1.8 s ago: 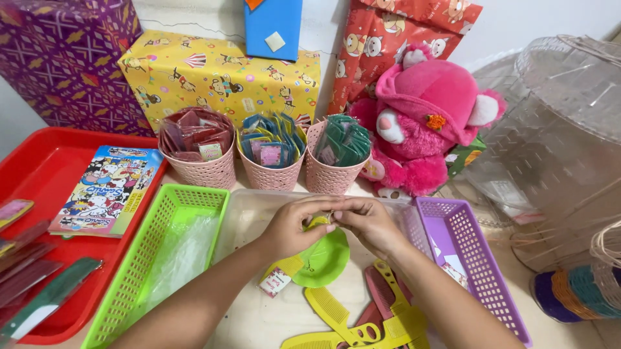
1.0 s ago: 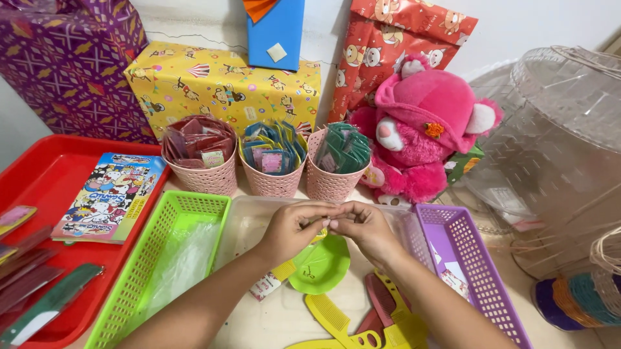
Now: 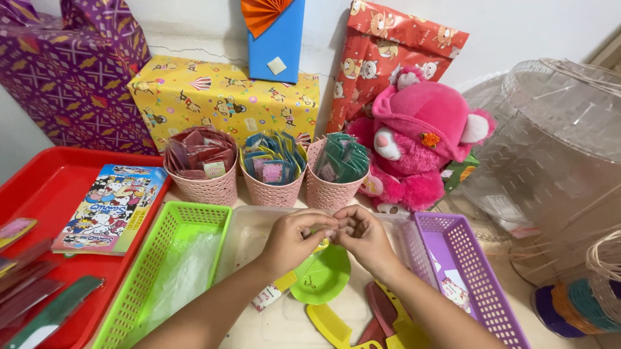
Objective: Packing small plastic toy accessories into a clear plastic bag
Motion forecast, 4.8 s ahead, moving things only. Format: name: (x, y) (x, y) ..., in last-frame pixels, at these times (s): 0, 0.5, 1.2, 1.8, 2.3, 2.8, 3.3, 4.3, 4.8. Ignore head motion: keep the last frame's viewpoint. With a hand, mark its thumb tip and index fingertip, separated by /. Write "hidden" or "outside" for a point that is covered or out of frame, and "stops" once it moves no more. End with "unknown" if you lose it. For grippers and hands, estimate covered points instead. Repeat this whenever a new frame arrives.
yellow comb in clear sleeve with label: (292, 273) (292, 274) (292, 267) (288, 271) (309, 253) (310, 252) (289, 264) (303, 237) (325, 191)
left hand: (328, 231)/(337, 223) (329, 230)/(336, 221) (329, 229)/(331, 222) (328, 228)/(328, 226) (332, 233)/(335, 233) (329, 238)/(333, 234) (335, 235)/(334, 230) (290, 188)/(285, 189) (272, 179)/(267, 174)
right hand: (332, 235)/(335, 215) (330, 235)/(333, 216) (335, 232)/(328, 230) (336, 227)/(335, 229) (335, 237)/(336, 242) (337, 240)/(335, 240) (342, 236)/(338, 236) (320, 256)/(313, 237) (371, 202)/(379, 184)

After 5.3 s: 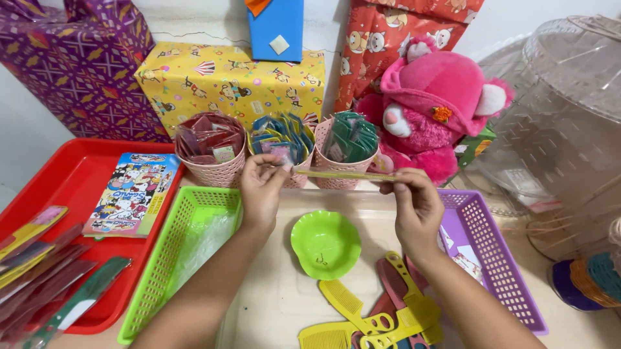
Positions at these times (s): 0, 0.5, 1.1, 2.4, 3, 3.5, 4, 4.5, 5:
yellow comb in clear sleeve with label: (342, 175) (306, 158) (280, 153) (287, 155) stops
yellow plastic comb: (352, 314) (352, 314) (352, 314) (352, 314) (352, 314) (352, 314) (342, 308) (335, 308) (360, 180)
clear plastic sleeve: hidden hidden hidden (335, 218) (336, 217) (319, 218) (314, 215) (314, 215) (317, 210)
left hand: (288, 166)/(271, 156) (274, 156)/(268, 145) (235, 186)/(237, 174) (328, 219)/(333, 214) (327, 208)/(331, 214) (325, 211)/(326, 209) (318, 202)/(319, 207) (320, 205)/(319, 207) (313, 202)/(313, 198)
right hand: (401, 181)/(397, 178) (333, 155)/(326, 148) (298, 154)/(279, 137) (343, 222)/(340, 212) (351, 214)/(350, 193) (360, 254)/(359, 248) (341, 321)/(360, 308) (347, 307)/(346, 307) (388, 183)/(394, 162)

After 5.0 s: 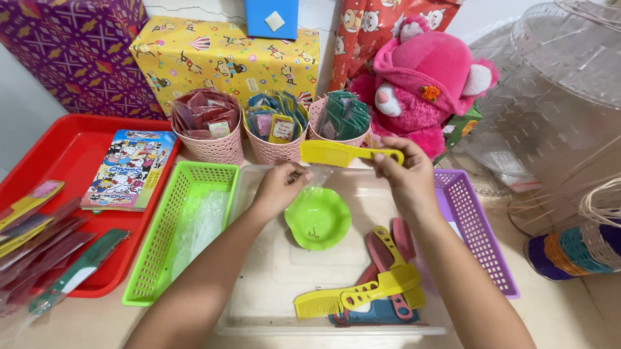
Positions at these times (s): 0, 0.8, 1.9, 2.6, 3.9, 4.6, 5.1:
yellow plastic comb: (351, 153) (370, 154) (370, 158) (368, 163) (339, 189) (354, 166) (330, 172)
clear plastic sleeve: (310, 183) (309, 184) (309, 183) (313, 190) (308, 209) (311, 175) (313, 179)
left hand: (306, 175)/(307, 172) (307, 179)/(310, 174) (307, 177)/(309, 174) (316, 184)/(317, 180) (326, 195)/(326, 191) (325, 187)/(327, 156) (316, 187)/(320, 158)
right hand: (377, 156)/(384, 137) (403, 150)/(410, 136) (403, 151)/(409, 139) (399, 154)/(403, 140) (347, 184)/(362, 155) (374, 162)/(394, 150) (370, 162)/(365, 155)

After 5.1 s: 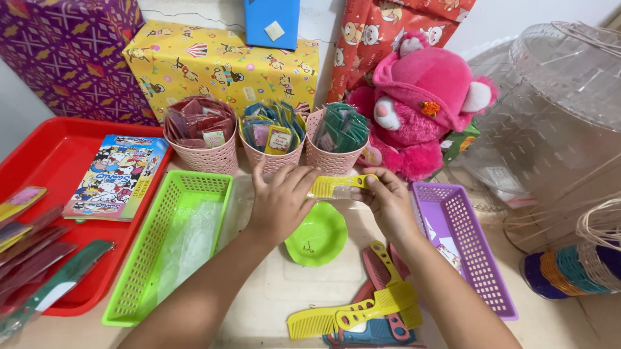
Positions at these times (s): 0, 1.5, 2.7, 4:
yellow plastic comb: (328, 185) (295, 188) (311, 188) (304, 189)
left hand: (313, 199)/(318, 170) (313, 198)/(318, 176) (310, 206)/(314, 179) (302, 205)/(312, 181)
right hand: (369, 176)/(364, 168) (349, 190)/(345, 181) (371, 176)/(363, 176) (429, 235)/(429, 222)

